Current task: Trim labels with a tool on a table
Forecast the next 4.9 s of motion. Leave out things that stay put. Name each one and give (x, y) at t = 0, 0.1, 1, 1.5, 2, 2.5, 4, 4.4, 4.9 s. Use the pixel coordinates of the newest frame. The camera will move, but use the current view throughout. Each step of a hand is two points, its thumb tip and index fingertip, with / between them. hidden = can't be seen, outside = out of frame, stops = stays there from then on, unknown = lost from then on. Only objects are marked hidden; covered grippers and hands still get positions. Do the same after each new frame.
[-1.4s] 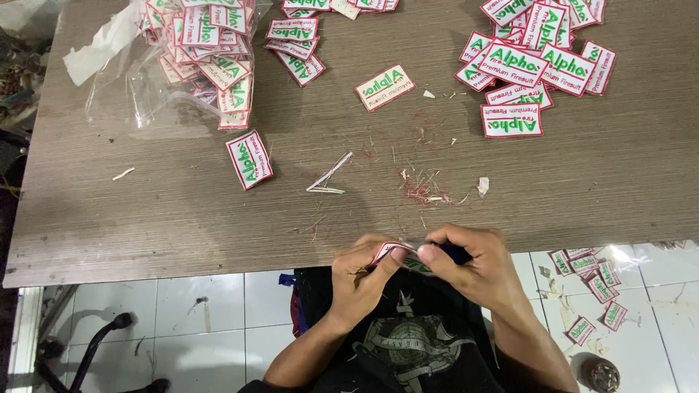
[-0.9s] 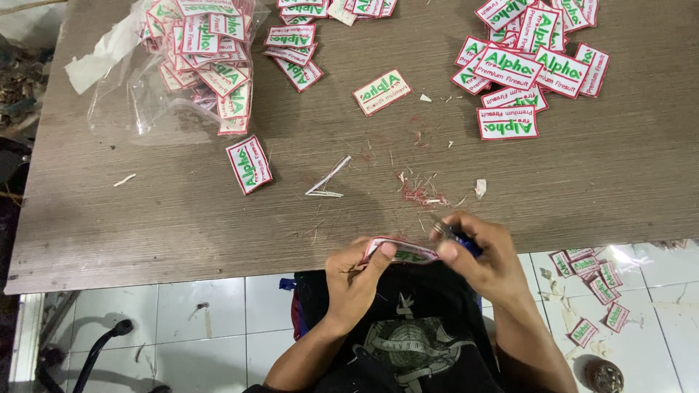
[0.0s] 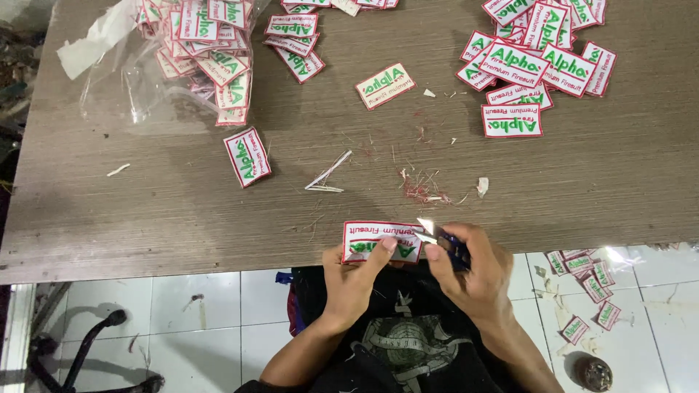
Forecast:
red-bordered Alpha label patch: (383, 242) (382, 243) (378, 243) (374, 243) (372, 250) (375, 251) (390, 245) (378, 237) (408, 257)
blue-handled thread snips: (446, 241) (444, 242) (446, 245) (441, 246) (440, 247) (441, 250) (494, 251) (440, 240) (454, 234)
left hand: (390, 240)/(391, 251) (389, 240)/(388, 258) (386, 241)/(383, 257) (386, 242)/(382, 245) (399, 248)/(391, 240) (398, 253)/(393, 241) (398, 244)/(395, 237) (376, 230)/(382, 209) (405, 242)/(404, 229)
right hand: (432, 248)/(444, 235) (426, 245)/(451, 235) (433, 249)/(458, 239) (433, 246)/(449, 231) (436, 247)/(443, 230) (435, 249)/(442, 234) (458, 258)/(450, 253) (413, 243)/(416, 246) (428, 251)/(442, 224)

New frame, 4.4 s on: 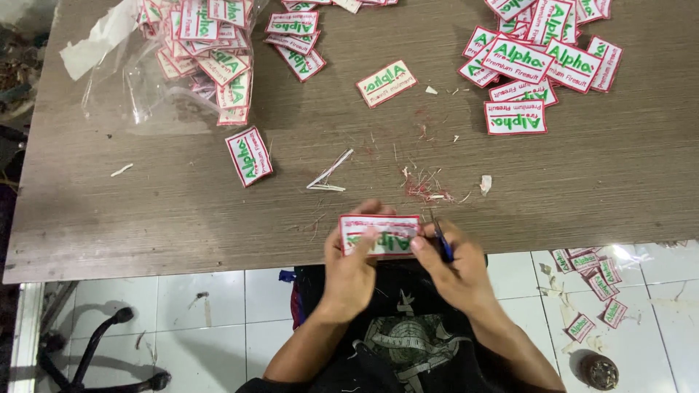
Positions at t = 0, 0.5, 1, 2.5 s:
red-bordered Alpha label patch: (379, 236) (409, 256) (408, 250) (412, 250)
blue-handled thread snips: (441, 238) (456, 232) (428, 239) (466, 228)
left hand: (376, 228)/(383, 208) (406, 241)/(404, 227) (396, 239)/(399, 226) (384, 227)/(376, 202)
right hand: (415, 241)/(418, 244) (429, 249)/(443, 222) (416, 247)/(434, 235) (435, 227)/(434, 227)

